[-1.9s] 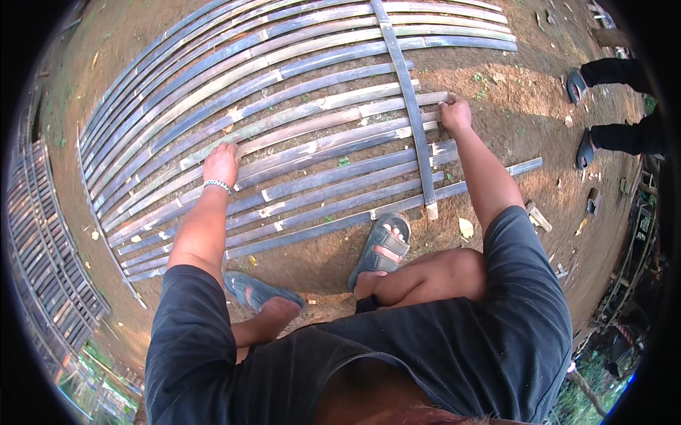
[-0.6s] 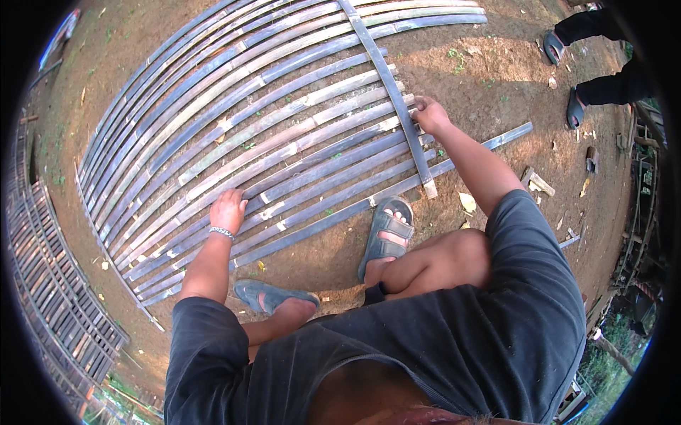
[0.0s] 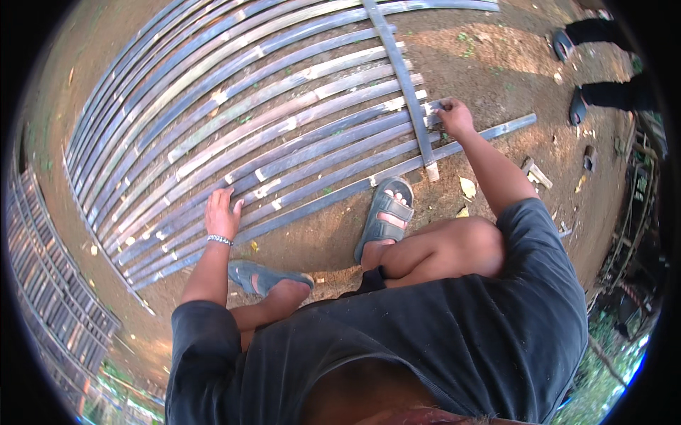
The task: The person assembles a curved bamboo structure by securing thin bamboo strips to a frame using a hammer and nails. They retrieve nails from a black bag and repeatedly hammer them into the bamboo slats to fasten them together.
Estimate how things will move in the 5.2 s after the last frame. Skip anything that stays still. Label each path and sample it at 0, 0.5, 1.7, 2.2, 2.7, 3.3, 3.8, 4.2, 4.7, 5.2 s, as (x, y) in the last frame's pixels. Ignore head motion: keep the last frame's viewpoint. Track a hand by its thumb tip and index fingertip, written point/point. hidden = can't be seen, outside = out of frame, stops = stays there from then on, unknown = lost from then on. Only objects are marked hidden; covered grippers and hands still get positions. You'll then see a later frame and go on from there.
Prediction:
blue-gray bamboo slat: (260, 176) (202, 205) (254, 179) (254, 179) (254, 179) (254, 179) (257, 177) (254, 181) (220, 178) (220, 178)
gray-purple bamboo slat: (266, 190) (266, 190) (253, 196) (259, 196) (259, 196) (262, 193) (248, 185) stops
left hand: (240, 203)/(232, 191) (233, 196)/(223, 187) (232, 217)/(227, 210) (223, 221)/(218, 212) (230, 232)/(224, 220) (230, 226)/(224, 215) (230, 217)/(226, 206) (234, 218)/(229, 207) (240, 218)/(231, 206) (222, 404)/(217, 391)
right hand: (436, 112)/(443, 104) (444, 105)/(449, 96) (433, 119)/(445, 107) (433, 124)/(442, 117) (435, 138)/(442, 137) (433, 126)/(439, 124) (433, 118)/(438, 108) (433, 122)/(438, 108) (463, 125)/(468, 122) (497, 241)/(490, 221)

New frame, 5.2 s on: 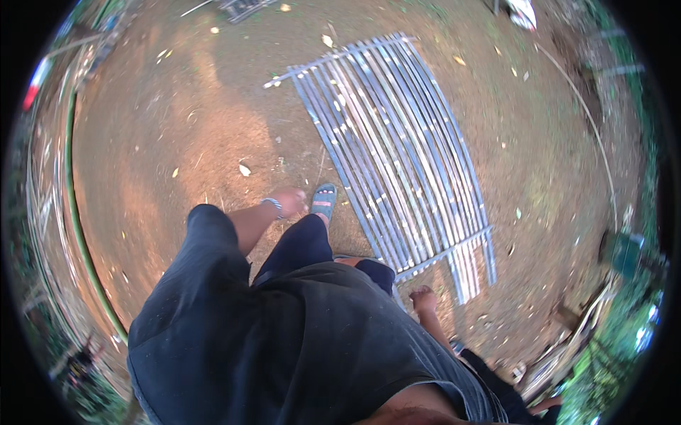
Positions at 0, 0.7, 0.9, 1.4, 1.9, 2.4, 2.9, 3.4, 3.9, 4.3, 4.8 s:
left hand: (306, 209)/(302, 200) (260, 285)/(262, 293) (260, 272)/(263, 283) (203, 234)/(205, 241) (167, 213)/(169, 217) (143, 112)/(142, 116) (165, 61)/(167, 64) (182, 6)/(180, 10) (198, 19)/(200, 21) (161, 66)/(167, 63) (119, 94)/(124, 92)
right hand: (409, 296)/(410, 294) (377, 188)/(384, 191) (341, 185)/(350, 185) (314, 122)/(324, 123) (337, 159)/(346, 160) (319, 152)/(323, 157) (298, 107)/(302, 111) (189, 103)/(199, 113) (147, 175)/(152, 183) (108, 178)/(110, 180) (102, 121)/(105, 121)

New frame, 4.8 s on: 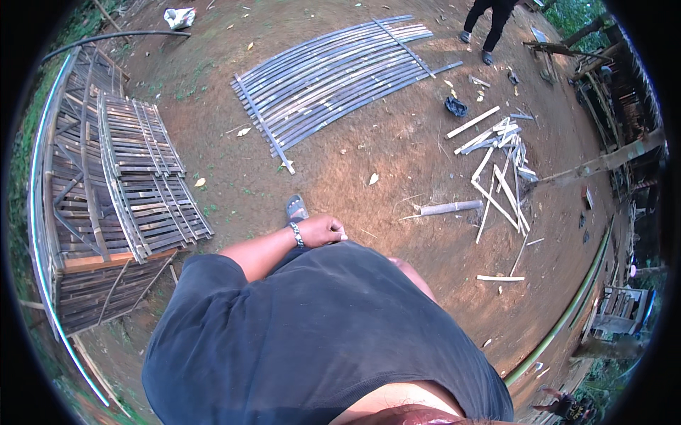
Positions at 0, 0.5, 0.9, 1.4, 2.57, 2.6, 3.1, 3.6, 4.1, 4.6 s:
left hand: (344, 240)/(338, 242) (316, 177)/(313, 184) (266, 164)/(263, 167) (292, 143)/(291, 141) (377, 71)/(371, 73) (381, 64)/(375, 66) (392, 56)/(385, 58) (450, 50)/(443, 53) (415, 61)/(413, 68) (418, 57)/(415, 63)
right hand: (378, 265)/(374, 267) (355, 198)/(358, 206) (395, 207)/(397, 211) (394, 238)/(394, 243) (466, 153)/(465, 155) (467, 145)/(466, 147) (477, 124)/(477, 127) (508, 113)/(506, 114) (505, 92)/(504, 94) (486, 63)/(484, 65)

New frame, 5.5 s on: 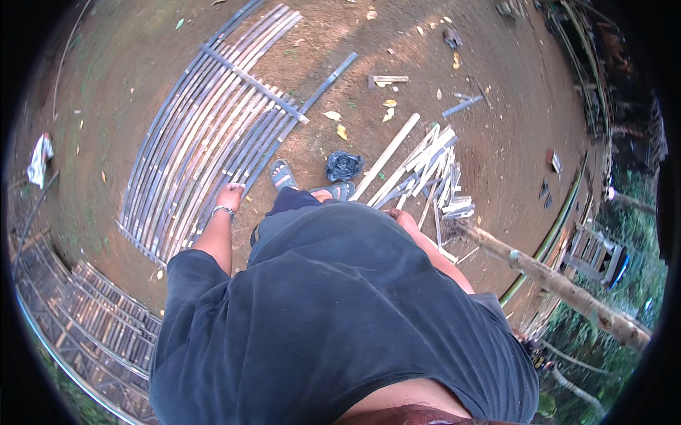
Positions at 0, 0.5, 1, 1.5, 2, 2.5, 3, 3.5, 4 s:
hatchet-style hammer with wooden handle: (387, 80) (387, 80) (387, 80) (384, 79) (390, 114) (407, 203) (355, 202) (220, 303) (187, 350)
black plastic bag: (344, 167) (344, 167) (344, 167) (341, 179) (358, 162) (346, 146) (259, 283) (234, 362) (207, 366)
left hand: (245, 186)/(243, 192) (324, 157)/(317, 155) (344, 173)/(333, 181) (331, 185)/(323, 187) (354, 163)/(347, 165) (333, 147)/(329, 150) (249, 291)/(256, 288) (228, 370)/(229, 364) (203, 378)/(205, 373)
right hand: (382, 219)/(382, 215) (399, 225)/(401, 224) (375, 138)/(375, 139) (378, 84)/(379, 75) (388, 120)/(394, 119) (405, 206)/(406, 212) (361, 214)/(361, 211) (230, 309)/(225, 293) (196, 355)/(191, 346)

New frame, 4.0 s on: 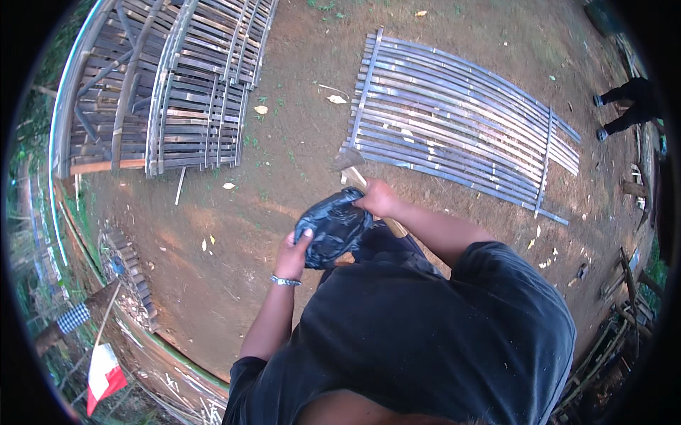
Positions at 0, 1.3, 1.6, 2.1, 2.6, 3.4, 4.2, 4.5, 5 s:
hatchet-style hammer with wooden handle: (364, 186) (316, 96) (334, 75) (355, 117) (357, 110) (365, 112) stops
black plastic bag: (333, 227) (293, 102) (309, 74) (317, 68) stops
left hand: (308, 229)/(315, 229) (295, 104)/(298, 103) (307, 74)/(307, 74) (347, 113)/(345, 115) (353, 112)/(351, 116) (356, 98)/(356, 94) (356, 98)/(356, 94) (356, 99)/(356, 94) (351, 110)/(361, 102)
right hand: (354, 204)/(359, 189) (304, 107)/(309, 106) (319, 78)/(327, 82) (346, 122)/(348, 124) (350, 115)/(350, 117) (360, 115)/(360, 117) stops

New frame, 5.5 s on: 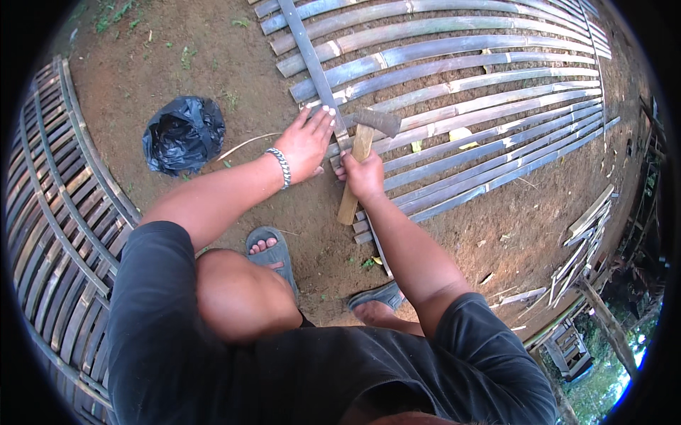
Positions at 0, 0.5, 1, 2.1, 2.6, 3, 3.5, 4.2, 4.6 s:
hatchet-style hammer with wooden handle: (361, 150) (359, 141) (363, 140) (366, 142) (367, 143) (372, 144) (386, 142) (381, 125) (368, 120)
small metal nail: hidden hidden hidden (344, 131) (333, 97) stops
left hand: (319, 168)/(328, 122) (328, 147)/(334, 133) (338, 147)/(339, 141) (341, 135)/(338, 133) (332, 100)/(329, 99) stops
right hand: (343, 151)/(346, 154) (341, 144)/(343, 146) (344, 145)/(345, 145) (346, 143)/(349, 147) (348, 147)/(350, 149) (353, 146)/(354, 150) (376, 161)/(380, 146) (389, 156)/(390, 129) (381, 144)/(379, 117)

